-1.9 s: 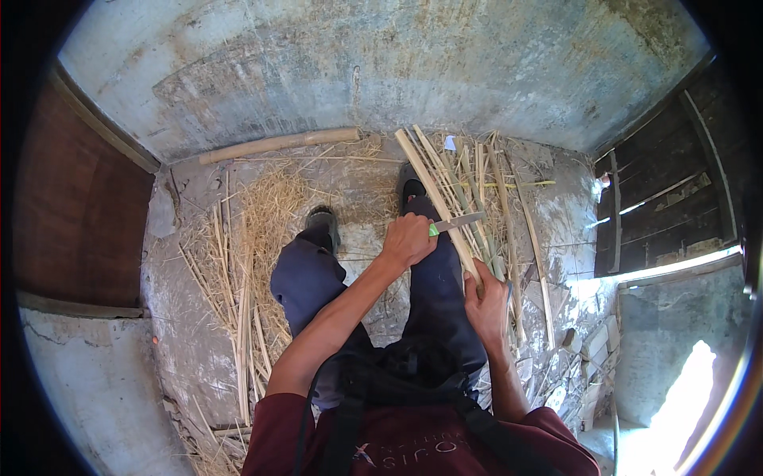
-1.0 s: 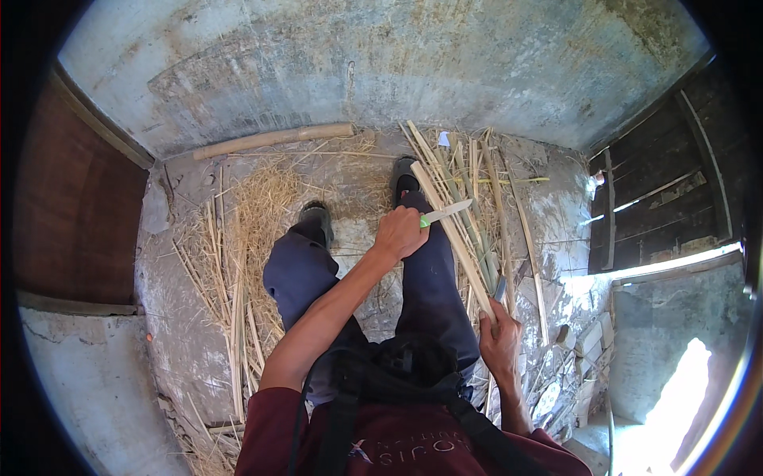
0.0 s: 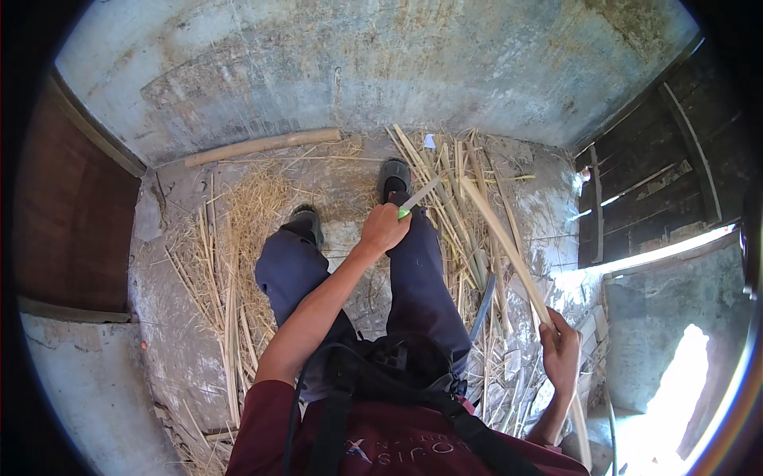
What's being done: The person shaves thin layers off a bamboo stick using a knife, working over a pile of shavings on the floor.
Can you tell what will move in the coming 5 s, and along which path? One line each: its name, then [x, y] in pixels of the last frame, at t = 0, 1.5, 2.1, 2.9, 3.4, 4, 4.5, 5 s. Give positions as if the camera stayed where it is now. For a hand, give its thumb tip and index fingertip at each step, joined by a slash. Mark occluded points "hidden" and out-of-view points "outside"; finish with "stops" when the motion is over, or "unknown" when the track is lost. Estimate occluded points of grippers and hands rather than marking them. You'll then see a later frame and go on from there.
green-handled knife: [414, 200] [423, 212] [421, 207] [421, 214] [423, 216] [425, 219] [415, 210] [424, 215]
long bamboo strip: [539, 303] [437, 216] [439, 216] [437, 217] [443, 227] [446, 233] [452, 260] [443, 226]
right hand: [544, 327]/[543, 315] [445, 236]/[450, 232] [446, 233]/[452, 228] [443, 232]/[449, 229] [447, 240]/[454, 236] [450, 245]/[456, 243] [455, 273]/[462, 273] [447, 238]/[454, 237]

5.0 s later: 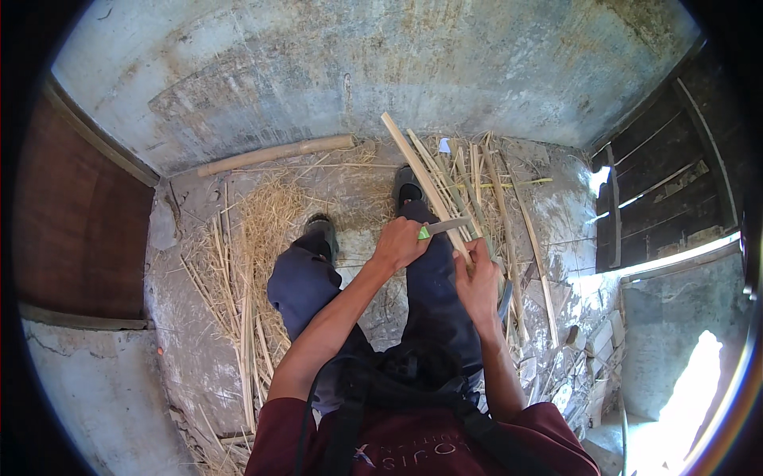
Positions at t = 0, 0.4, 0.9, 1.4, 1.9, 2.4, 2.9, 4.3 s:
green-handled knife: [438, 227] [437, 228] [433, 221] [435, 224] [424, 214] [436, 222] stops
long bamboo strip: [457, 240] [455, 239] [465, 263] [469, 269] [474, 302] [478, 290] [473, 267] [482, 317]
right hand: [461, 253]/[468, 252] [459, 252]/[467, 250] [470, 276]/[476, 274] [474, 283]/[479, 282] [479, 317]/[485, 315] [481, 301]/[486, 299] [475, 280]/[478, 274] [486, 343]/[490, 338]

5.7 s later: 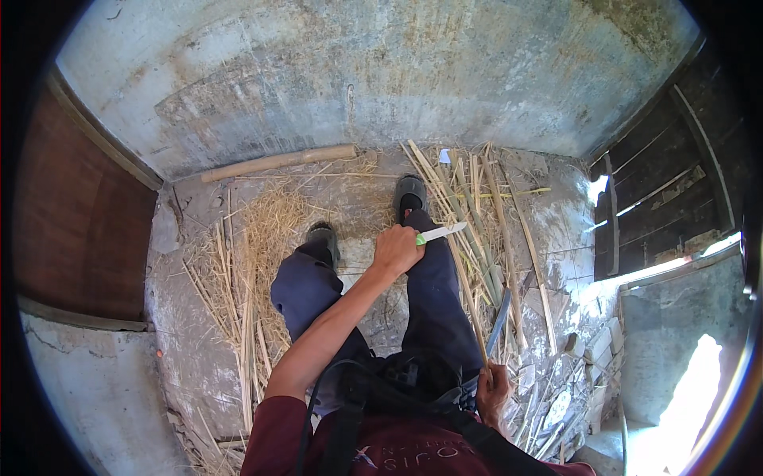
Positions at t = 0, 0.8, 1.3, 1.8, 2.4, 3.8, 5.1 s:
long bamboo strip: [482, 345] [497, 347] [487, 295] [470, 264] [491, 280] [451, 231] [465, 251]
right hand: [485, 371]/[489, 368] [497, 367]/[500, 368] [489, 317]/[492, 315] [471, 274]/[474, 270] [459, 243]/[462, 240] [456, 247]/[461, 242] [463, 255]/[467, 250]

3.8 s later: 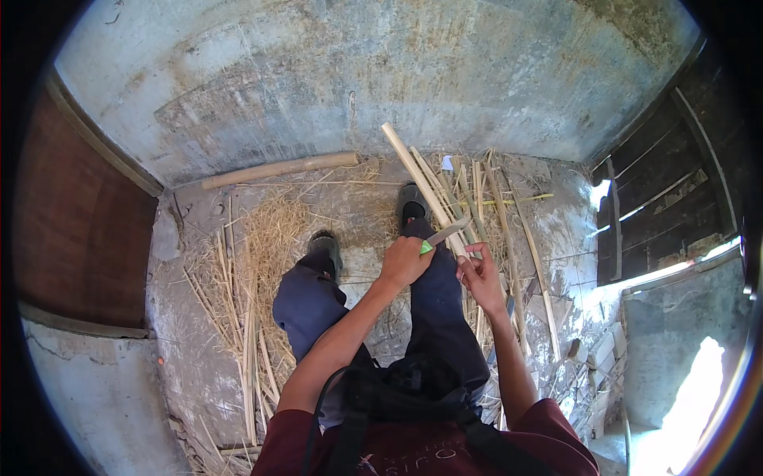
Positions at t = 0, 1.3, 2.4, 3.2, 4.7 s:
long bamboo strip: [455, 242] [470, 262] [461, 256] [465, 264] [471, 269]
right hand: [460, 258]/[466, 252] [468, 266]/[472, 261] [455, 253]/[458, 251] [462, 262]/[466, 259] [468, 270]/[471, 267]

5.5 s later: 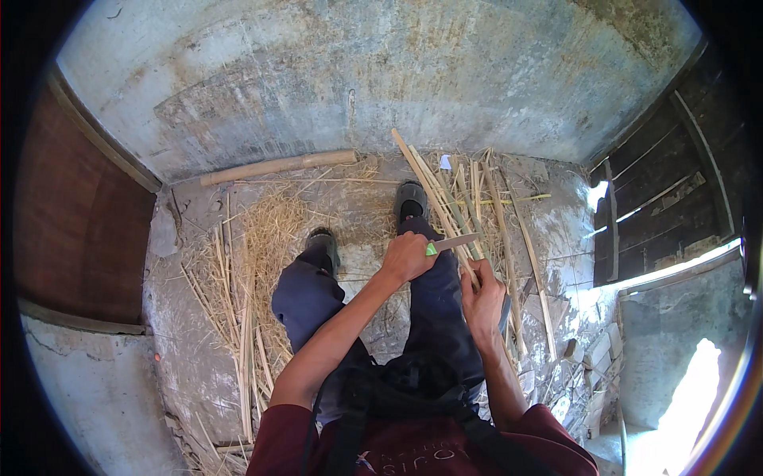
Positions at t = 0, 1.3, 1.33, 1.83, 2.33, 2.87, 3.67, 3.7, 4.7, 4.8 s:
green-handled knife: [446, 244] [438, 237] [438, 237] [439, 236] [432, 233] [424, 224] [369, 191] stops
long bamboo strip: [471, 273] [477, 285] [477, 285] [486, 307] [497, 338] [510, 334] [514, 286] [509, 282] [493, 291] [493, 278]
left hand: [436, 253]/[422, 253] [432, 249]/[415, 252] [432, 249]/[415, 252] [433, 250]/[416, 252] [429, 245]/[411, 250] [422, 236]/[406, 244] [384, 201]/[380, 222] [385, 201]/[381, 222] [389, 204]/[387, 219] [389, 204]/[387, 218]
right hand: [468, 272]/[470, 267] [475, 284]/[477, 278] [475, 285]/[477, 279] [484, 306]/[488, 303] [500, 352]/[503, 348] [514, 354]/[517, 355] [523, 299]/[527, 299] [520, 300]/[524, 300] [507, 297]/[510, 301] [503, 290]/[506, 293]

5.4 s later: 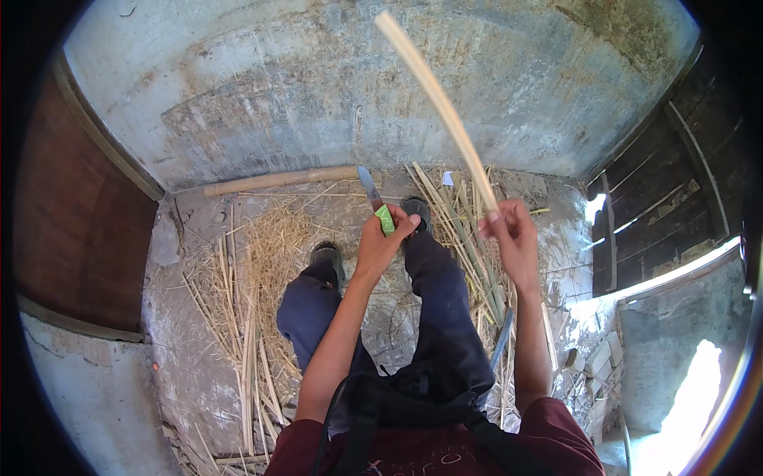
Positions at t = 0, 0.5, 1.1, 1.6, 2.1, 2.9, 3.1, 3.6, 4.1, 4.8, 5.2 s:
green-handled knife: [376, 200] [384, 206] [384, 211] [399, 199] [391, 201] [495, 181] [498, 186] [490, 175] [433, 203] [427, 196] [414, 192]
long bamboo strip: [483, 184] [552, 121] [477, 167] [465, 175] [448, 154] [438, 147] [462, 150] [479, 152] [458, 159] [427, 149] [419, 154]
left hand: [416, 216]/[405, 221] [415, 219]/[388, 226] [411, 222]/[387, 223] [413, 221]/[390, 230] [402, 220]/[398, 222] [407, 218]/[392, 202] [412, 225]/[406, 213] [418, 238]/[413, 227] [414, 238]/[401, 222] [401, 224]/[396, 236] [396, 225]/[394, 240]
right hand: [494, 212]/[493, 211] [560, 117]/[550, 110] [525, 148]/[512, 141] [440, 218]/[444, 203] [391, 235]/[394, 220] [489, 193]/[489, 188] [485, 191]/[483, 188] [462, 181]/[452, 172] [421, 213]/[416, 206] [440, 213]/[437, 200] [427, 202]/[424, 192]

